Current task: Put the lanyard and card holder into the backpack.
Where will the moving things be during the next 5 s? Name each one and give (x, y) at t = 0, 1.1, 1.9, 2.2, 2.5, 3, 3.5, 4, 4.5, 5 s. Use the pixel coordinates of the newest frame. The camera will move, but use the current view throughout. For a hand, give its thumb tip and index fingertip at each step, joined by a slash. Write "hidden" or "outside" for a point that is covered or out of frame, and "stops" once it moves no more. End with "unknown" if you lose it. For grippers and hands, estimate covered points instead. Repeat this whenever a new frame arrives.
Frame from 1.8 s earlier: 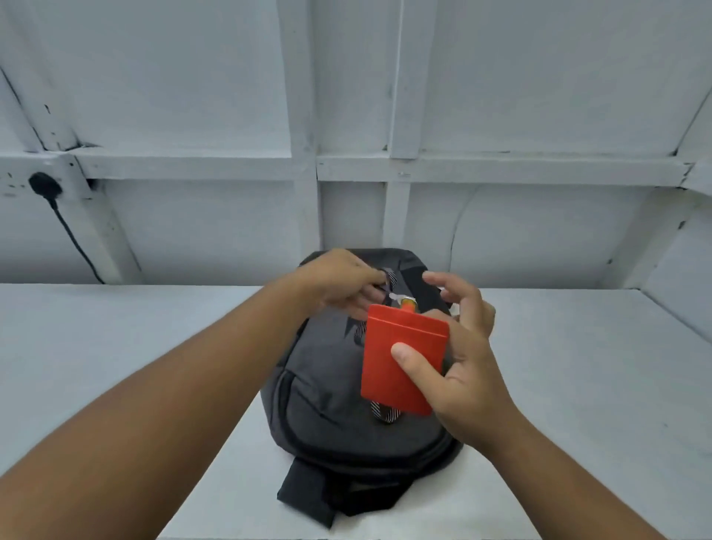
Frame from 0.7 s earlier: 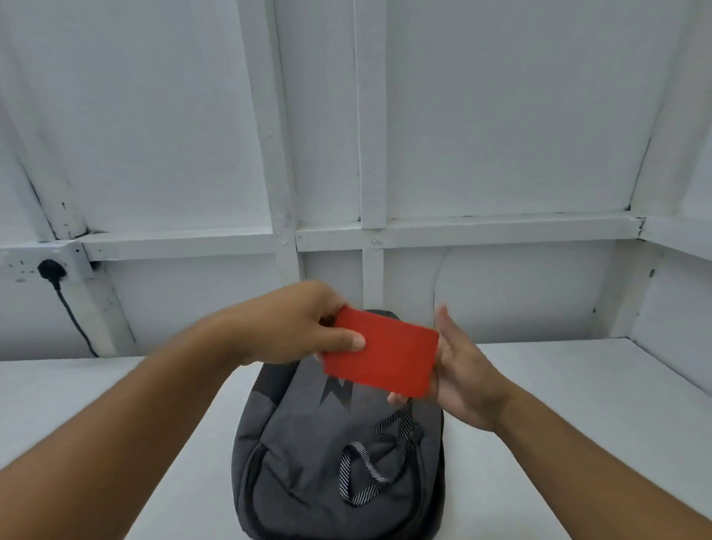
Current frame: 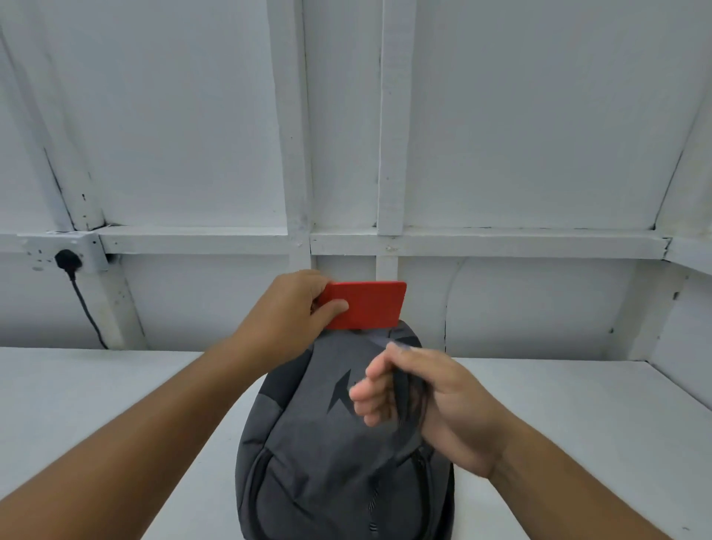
red card holder with striped lanyard: (360, 305) (325, 299) (354, 359) (349, 399) (333, 347) (337, 346) (358, 392) (316, 436) (311, 437) (348, 426)
left hand: (342, 298)/(330, 306) (307, 293)/(307, 297) (333, 355)/(330, 354) (330, 389)/(330, 389) (302, 353)/(316, 342) (320, 364)/(320, 346) (323, 411)/(324, 378) (301, 435)/(298, 423) (292, 439)/(295, 427) (334, 451)/(333, 449)
right hand: (384, 345)/(363, 381) (346, 357)/(351, 398) (319, 280)/(362, 297) (323, 332)/(365, 349) (328, 377)/(352, 397) (340, 373)/(323, 364) (357, 397)/(344, 392) outside/(337, 538) (353, 490)/(335, 477) (345, 303)/(342, 321)

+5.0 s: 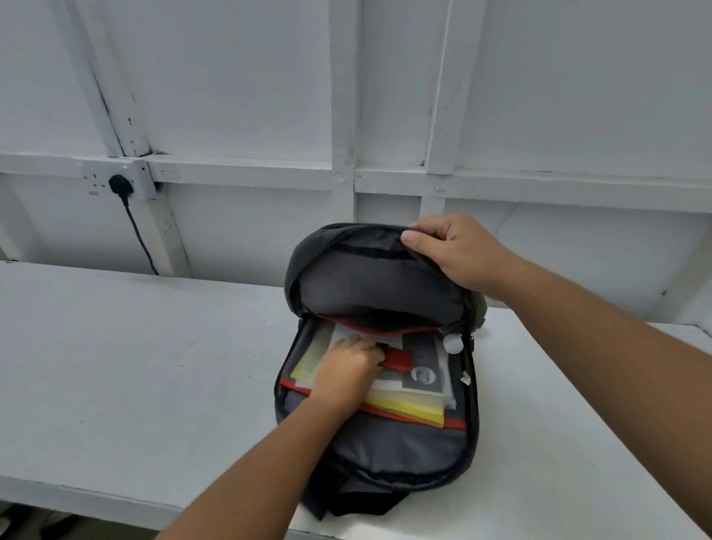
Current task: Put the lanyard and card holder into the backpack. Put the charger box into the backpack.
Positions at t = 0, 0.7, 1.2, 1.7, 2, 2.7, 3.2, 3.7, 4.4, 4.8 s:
dark grey backpack: (382, 362) (384, 365) (381, 377) (380, 378) (381, 372) (381, 372) (381, 372) (381, 372) hidden hidden
left hand: (374, 376)/(373, 375) (413, 356)/(404, 344) (359, 411)/(360, 375) (352, 447)/(358, 410) (362, 348)/(358, 315) (481, 293)/(480, 265) (524, 240)/(533, 220) (471, 236)/(477, 227) unknown
right hand: (403, 233)/(397, 252) (414, 297)/(400, 309) (388, 463)/(373, 437) (384, 494)/(377, 457) (416, 371)/(409, 345) (521, 293)/(519, 271) (552, 253)/(552, 230) (479, 256)/(477, 238) unknown

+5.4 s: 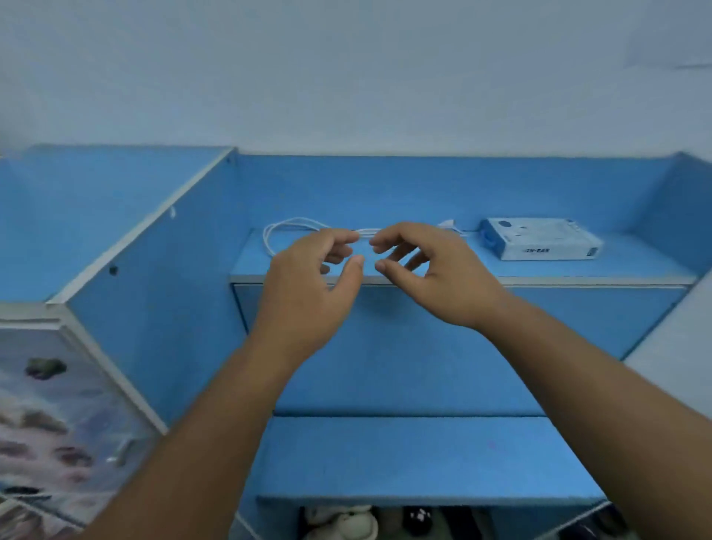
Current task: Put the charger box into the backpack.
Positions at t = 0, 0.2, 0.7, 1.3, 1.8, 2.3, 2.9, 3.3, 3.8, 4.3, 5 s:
white and blue earphone box: (542, 238) (542, 238) (543, 233) (546, 238) (545, 222) (588, 193) outside hidden hidden hidden hidden
white charging cable: (311, 226) (311, 226) (321, 236) (318, 244) (313, 252) (386, 293) (509, 330) outside hidden hidden hidden
white three-pin charger plug: hidden (402, 239) (403, 241) (399, 242) (409, 214) (402, 149) (565, 197) outside hidden hidden hidden
left hand: (357, 258)/(361, 237) (382, 241)/(379, 225) (420, 247)/(397, 231) (413, 247)/(383, 239) (431, 213)/(402, 224) (379, 99)/(434, 160) (553, 145)/(602, 212) outside unknown
right hand: (380, 261)/(374, 247) (448, 240)/(444, 225) (505, 257)/(516, 214) (500, 260)/(524, 230) (489, 238)/(513, 215) (628, 110)/(510, 150) outside/(709, 205) unknown

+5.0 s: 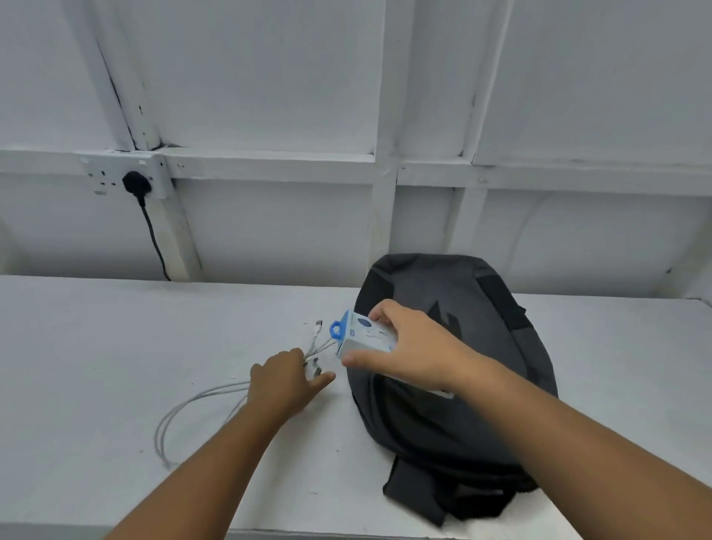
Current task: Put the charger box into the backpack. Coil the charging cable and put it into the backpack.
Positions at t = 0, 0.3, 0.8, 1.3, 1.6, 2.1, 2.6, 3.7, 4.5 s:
dark grey backpack: (458, 373) (458, 373) (458, 373) (462, 373) (466, 376) (471, 360) (502, 377) (471, 373) (428, 353)
white and blue earphone box: (389, 347) (397, 360) (395, 365) (383, 356) (373, 376) (413, 363) hidden hidden hidden
white charging cable: (234, 392) (225, 418) (237, 407) stops
white three-pin charger plug: (313, 370) (308, 384) (308, 387) stops
left hand: (333, 369)/(301, 370) (322, 384)/(295, 370) (364, 351)/(363, 359) (344, 345)/(343, 351) (324, 359)/(338, 371) (404, 403)/(420, 373) (446, 351)/(427, 333) (419, 447)/(408, 406) (345, 382)/(351, 373)
right hand: (342, 358)/(367, 329) (351, 393)/(376, 339) (355, 400)/(372, 332) (453, 469)/(440, 436) (452, 353)/(443, 345) (461, 227)/(456, 236) (469, 264)/(463, 270) (439, 472)/(427, 443) (388, 401)/(411, 414)

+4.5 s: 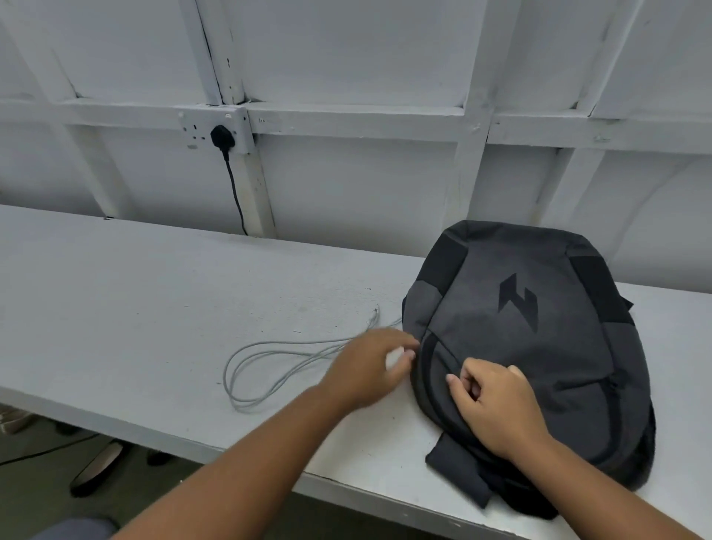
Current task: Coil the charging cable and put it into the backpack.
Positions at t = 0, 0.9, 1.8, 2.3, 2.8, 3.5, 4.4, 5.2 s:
white charging cable: (300, 359) (344, 339) (362, 342) (330, 307) (319, 322) (322, 302) (277, 190) (290, 258)
left hand: (409, 352)/(415, 343) (364, 259)/(378, 256) (332, 236)/(346, 263) (330, 232)/(348, 241) (324, 258)/(337, 286) (331, 273)/(329, 310) (264, 136)/(273, 170) (290, 222)/(278, 281)
right hand: (453, 379)/(477, 397) (361, 286)/(371, 275) (346, 249)/(341, 276) (327, 318)/(319, 337) (335, 237)/(333, 251) (340, 297)/(332, 305) (291, 296)/(292, 317) (307, 259)/(305, 273)

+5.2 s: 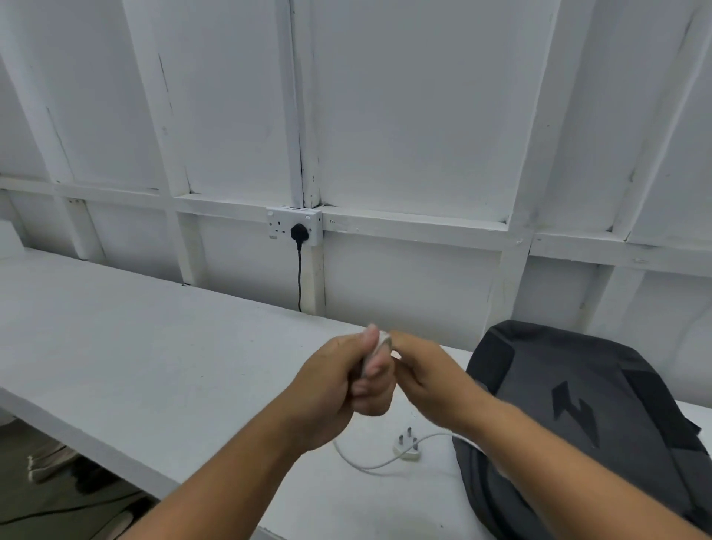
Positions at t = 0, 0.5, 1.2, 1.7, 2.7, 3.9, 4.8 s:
white charging cable: (376, 354) (359, 291) (377, 362) (361, 317) (351, 325) (379, 358) (381, 405)
left hand: (381, 327)/(369, 374) (344, 240)/(370, 259) (367, 330)/(386, 386) (350, 275)/(374, 311) (351, 285)/(355, 314) (360, 310)/(342, 362) (372, 346)/(399, 405)
right hand: (382, 353)/(376, 364) (356, 381)/(351, 408) (389, 306)/(387, 319) (361, 385)/(348, 404) (359, 382)/(344, 410) (389, 343)/(364, 360) (378, 422)/(382, 422)

